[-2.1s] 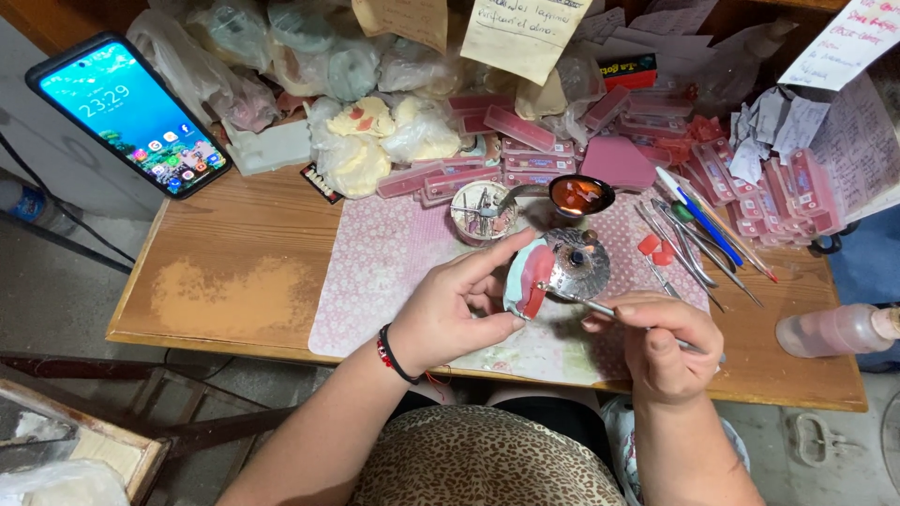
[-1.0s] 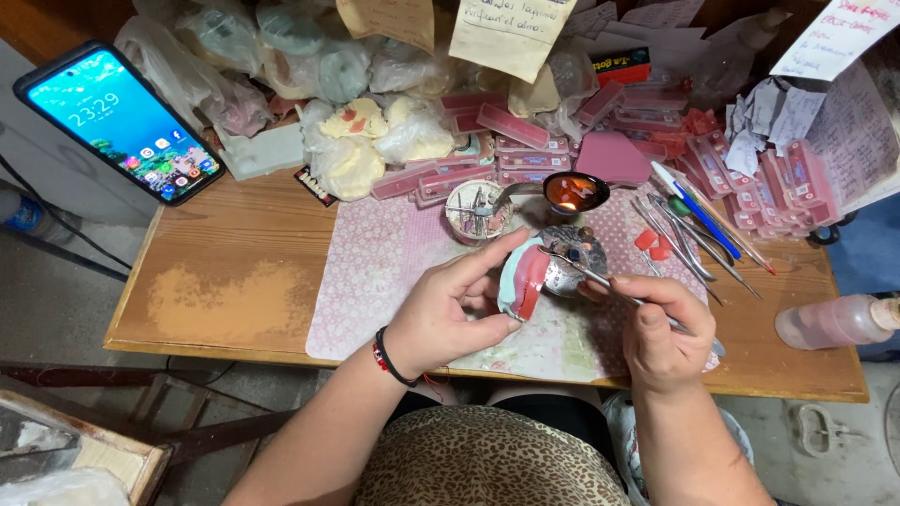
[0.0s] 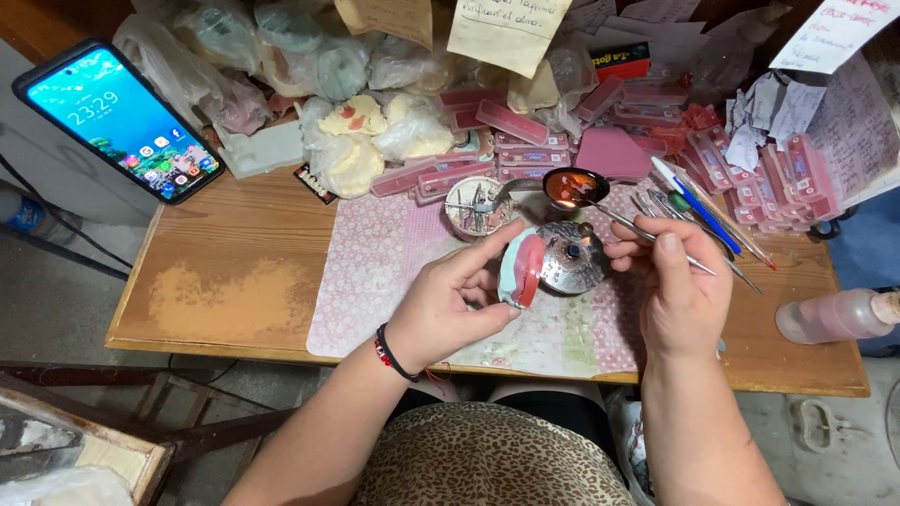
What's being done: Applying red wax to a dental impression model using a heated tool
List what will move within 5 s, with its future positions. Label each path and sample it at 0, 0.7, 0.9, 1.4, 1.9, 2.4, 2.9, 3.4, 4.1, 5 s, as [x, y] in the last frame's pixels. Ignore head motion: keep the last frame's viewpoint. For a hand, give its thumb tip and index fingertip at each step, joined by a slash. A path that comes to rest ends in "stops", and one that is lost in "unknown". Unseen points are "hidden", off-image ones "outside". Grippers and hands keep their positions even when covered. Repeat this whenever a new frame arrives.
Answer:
thin metal wax spatula: [644, 235] [617, 290] [618, 297] [620, 297] [622, 296] [621, 287] [614, 300] [614, 294] [612, 315] [647, 238]
right hand: [665, 234]/[642, 221] [641, 303]/[613, 287] [641, 312]/[609, 294] [647, 319]/[616, 302] [656, 318]/[624, 301] [648, 310]/[617, 285] [649, 325]/[613, 299] [645, 321]/[613, 296] [640, 346]/[608, 316] [678, 241]/[651, 232]

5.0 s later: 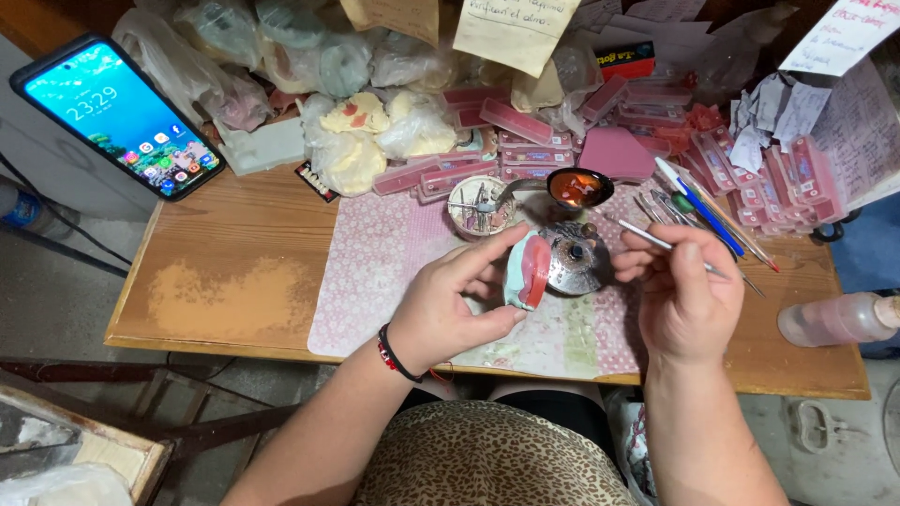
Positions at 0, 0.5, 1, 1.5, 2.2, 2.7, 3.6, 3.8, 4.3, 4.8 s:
thin metal wax spatula: [652, 239] [621, 291] [621, 298] [630, 290] [620, 318] [655, 268] [667, 274] stops
right hand: [684, 242]/[656, 233] [653, 308]/[623, 291] [654, 319]/[623, 302] [660, 307]/[630, 287] [651, 349]/[619, 323] [683, 263]/[653, 256] [670, 267]/[661, 263] stops

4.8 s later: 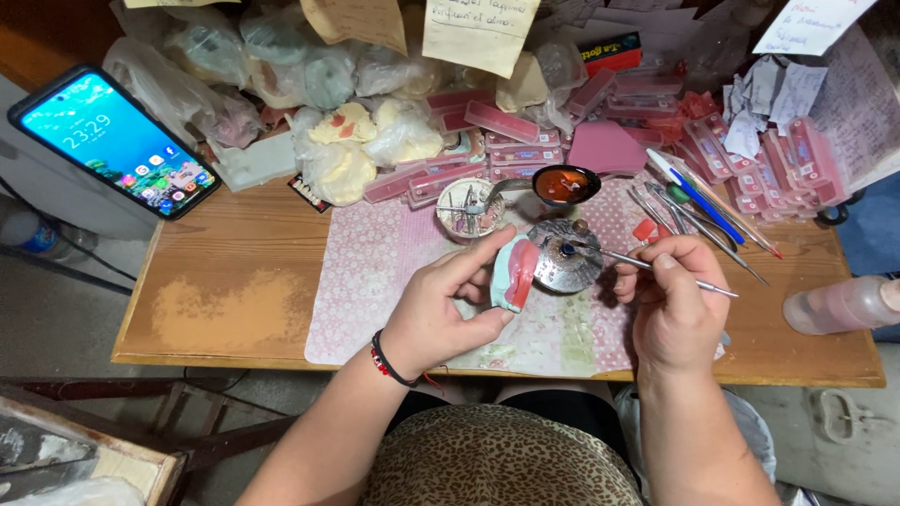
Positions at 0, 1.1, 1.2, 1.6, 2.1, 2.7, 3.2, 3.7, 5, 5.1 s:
thin metal wax spatula: [658, 268] [607, 315] [611, 311] [615, 304] [646, 239] [644, 233] [608, 296] [604, 307] [614, 307] [615, 304]
left hand: [502, 314]/[501, 236] [508, 320]/[512, 240] [510, 320]/[514, 239] [510, 327]/[516, 246] [510, 325]/[512, 238] [507, 316]/[507, 233] [502, 314]/[505, 233] [503, 317]/[504, 235] [505, 324]/[509, 239] [505, 326]/[511, 242]
right hand: [659, 262]/[650, 257] [613, 334]/[582, 314] [619, 328]/[588, 309] [628, 322]/[598, 300] [660, 242]/[642, 231] [666, 234]/[641, 219] [621, 312]/[601, 298] [615, 322]/[592, 308] [632, 332]/[607, 309] [634, 328]/[610, 303]

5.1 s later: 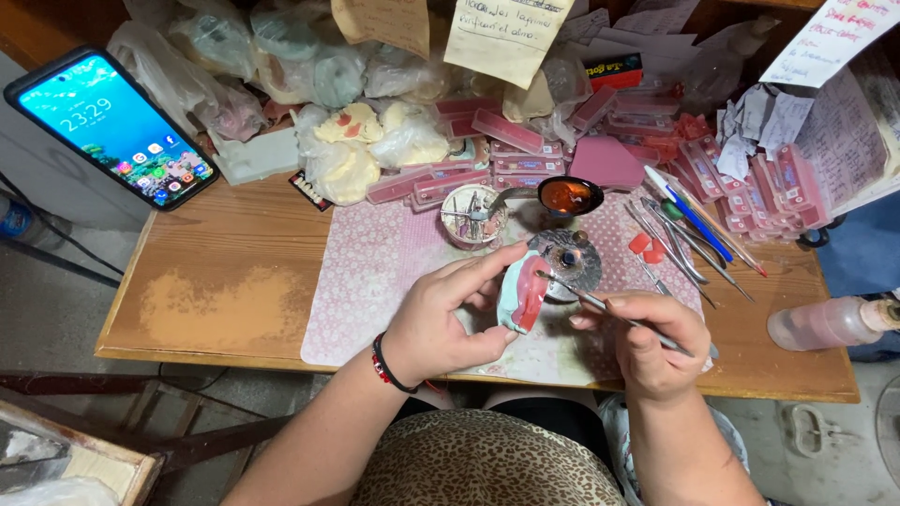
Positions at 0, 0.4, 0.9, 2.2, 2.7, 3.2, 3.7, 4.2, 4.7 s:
thin metal wax spatula: [617, 313] [615, 303] [641, 238] [615, 298] [618, 305] [619, 298] [640, 239] [633, 271] [616, 300]
right hand: [636, 337]/[611, 312] [641, 329]/[613, 301] [650, 236]/[637, 224] [633, 314]/[608, 299] [637, 327]/[607, 305] [647, 321]/[613, 299] [645, 236]/[632, 225] [665, 283]/[636, 266] [632, 319]/[607, 299]

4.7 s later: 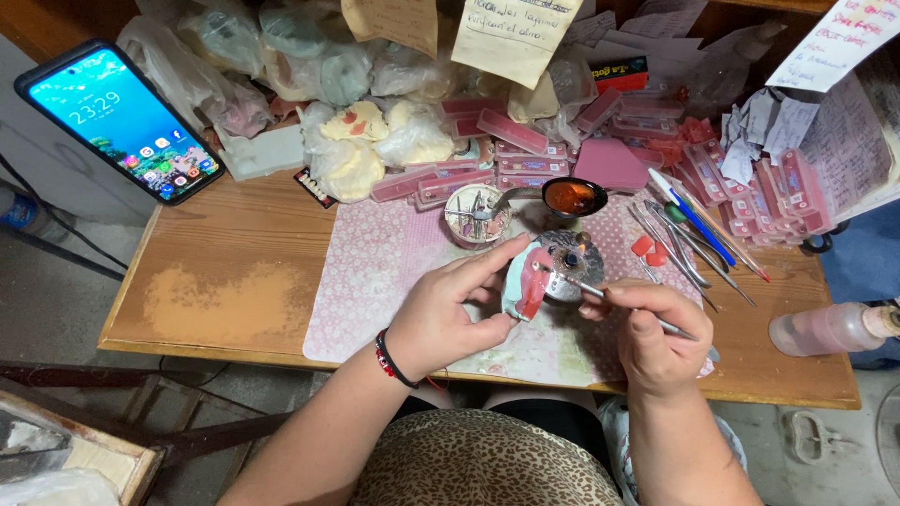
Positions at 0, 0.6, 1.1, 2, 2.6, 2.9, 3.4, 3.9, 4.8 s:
thin metal wax spatula: [619, 301] [617, 312] [616, 320] [622, 316] [616, 301] [618, 319] [615, 308] [619, 319] [622, 302]
right hand: [635, 320]/[610, 300] [629, 333]/[603, 313] [629, 342]/[602, 322] [633, 340]/[612, 318] [635, 324]/[612, 295] [626, 342]/[602, 315] [627, 335]/[605, 307] [627, 346]/[603, 322] [642, 327]/[614, 299]

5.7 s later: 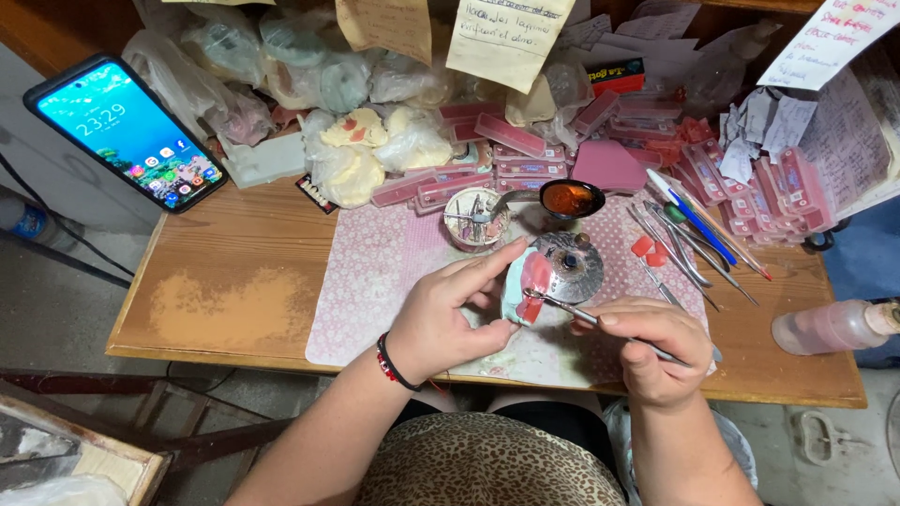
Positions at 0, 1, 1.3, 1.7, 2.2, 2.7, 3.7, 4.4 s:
thin metal wax spatula: [610, 326] [651, 251] [658, 275] [660, 277] [621, 308] [613, 316] [616, 309] [651, 239]
right hand: [625, 353]/[599, 326] [660, 256]/[648, 238] [672, 266]/[650, 264] [675, 265]/[649, 266] [641, 319]/[620, 309] [631, 332]/[607, 321] [634, 332]/[609, 311] [667, 238]/[651, 227]

